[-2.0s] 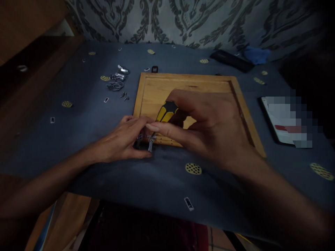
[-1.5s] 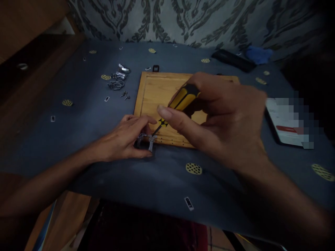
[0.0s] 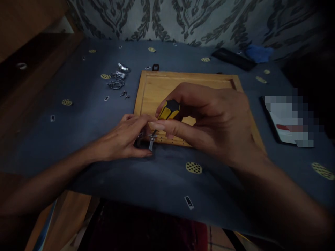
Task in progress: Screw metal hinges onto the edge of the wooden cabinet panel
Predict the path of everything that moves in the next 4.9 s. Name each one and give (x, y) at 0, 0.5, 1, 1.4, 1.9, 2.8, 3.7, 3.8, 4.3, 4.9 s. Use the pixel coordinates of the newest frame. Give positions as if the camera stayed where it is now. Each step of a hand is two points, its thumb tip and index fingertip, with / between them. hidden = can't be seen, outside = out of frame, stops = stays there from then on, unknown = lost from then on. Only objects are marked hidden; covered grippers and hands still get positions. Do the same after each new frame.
yellow and black screwdriver: (165, 114) (165, 114) (166, 114) (166, 114) (171, 118) (177, 99) (169, 108) stops
left hand: (154, 153)/(158, 130) (153, 152)/(159, 128) (154, 153)/(153, 132) (154, 153)/(152, 134) (153, 150)/(157, 129) (153, 153)/(154, 129) (122, 94)/(123, 95) (119, 91)/(120, 92) (109, 87)/(106, 82) (112, 90)/(108, 84)
right hand: (146, 124)/(159, 120) (142, 123)/(163, 122) (144, 117)/(163, 122) (143, 119)/(162, 121) (148, 119)/(162, 119) (167, 73)/(181, 93) (183, 104)/(183, 104) (187, 106)/(188, 104) (182, 112)/(184, 105) (176, 116)/(178, 109)

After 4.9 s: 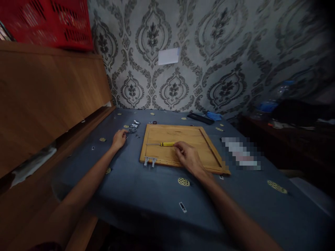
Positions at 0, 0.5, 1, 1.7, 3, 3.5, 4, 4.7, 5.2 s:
silver metal hook-shaped hinge: (129, 130) (130, 132) (134, 133) (142, 134) (160, 151) (165, 152) (161, 163) stops
right hand: (170, 149)/(171, 145) (170, 149)/(170, 145) (170, 150)/(170, 145) (168, 147)/(167, 147) (161, 151)/(164, 156) (161, 155)/(165, 159) (159, 169)/(160, 171) stops

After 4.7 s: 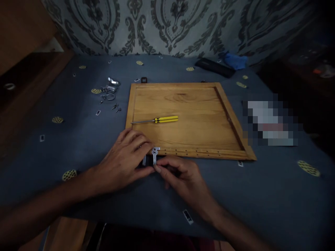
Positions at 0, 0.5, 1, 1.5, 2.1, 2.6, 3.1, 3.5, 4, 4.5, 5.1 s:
left hand: (154, 163)/(154, 150) (155, 164)/(154, 150) (156, 161)/(156, 150) (155, 162)/(156, 149) (153, 163)/(155, 150) (154, 162)/(155, 151) (154, 161)/(155, 151) (156, 169)/(154, 141) (152, 163)/(157, 145) (149, 162)/(154, 141) (148, 163)/(155, 138)
right hand: (153, 167)/(152, 171) (155, 164)/(153, 172) (158, 163)/(154, 172) (159, 162)/(154, 171) (161, 162)/(156, 173) (166, 160)/(157, 154) (165, 162)/(154, 160) (164, 160)/(154, 156) (162, 160)/(154, 157) (165, 160)/(155, 157) (169, 158)/(159, 152)

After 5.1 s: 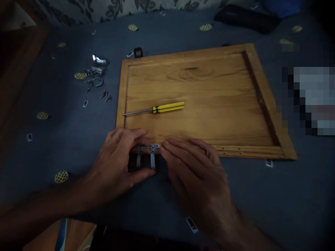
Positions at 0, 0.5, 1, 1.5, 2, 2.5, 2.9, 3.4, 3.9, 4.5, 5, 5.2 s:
left hand: (146, 162)/(150, 134) (144, 159)/(147, 136) (144, 159)/(148, 137) (144, 161)/(148, 140) (142, 159)/(151, 138) (146, 161)/(150, 136) (143, 160)/(149, 135) (146, 160)/(148, 136) (150, 163)/(150, 140) (158, 170)/(153, 139) (160, 171)/(151, 147) (163, 174)/(153, 146)
right hand: (169, 159)/(157, 152) (170, 160)/(157, 151) (170, 160)/(157, 151) (169, 159)/(156, 151) (169, 160)/(156, 153) (168, 160)/(155, 151) (167, 162)/(156, 152) (168, 158)/(158, 150) (174, 149)/(161, 145) (167, 146)/(161, 141) (91, 105)/(92, 97) (91, 107)/(91, 97)

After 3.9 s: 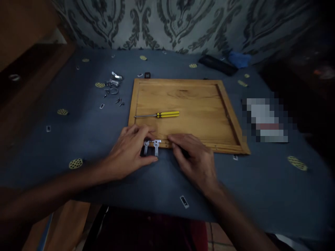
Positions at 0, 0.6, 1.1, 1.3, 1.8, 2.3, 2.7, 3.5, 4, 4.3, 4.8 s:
left hand: (153, 155)/(155, 136) (159, 161)/(157, 136) (161, 161)/(155, 142) (163, 164)/(157, 141) (163, 163)/(157, 139) (159, 161)/(153, 143) (155, 156)/(154, 140) stops
right hand: (173, 142)/(164, 139) (170, 137)/(164, 135) (107, 107)/(108, 100) (104, 109)/(104, 101) (103, 107)/(103, 99) (134, 96)/(145, 104) (161, 124)/(167, 127) (155, 139)/(159, 139) (159, 142)/(160, 146) (158, 145)/(160, 148) (152, 148)/(160, 138)

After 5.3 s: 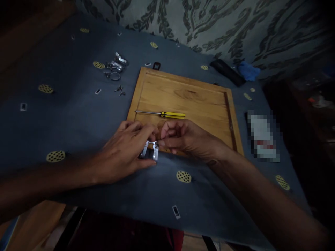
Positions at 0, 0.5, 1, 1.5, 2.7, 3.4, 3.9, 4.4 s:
right hand: (155, 148)/(162, 140) (153, 152)/(162, 142) (154, 146)/(161, 140) (153, 146)/(163, 144) (153, 141)/(161, 145) (154, 143)/(155, 146) (156, 143)/(156, 145) (158, 139)/(156, 143)

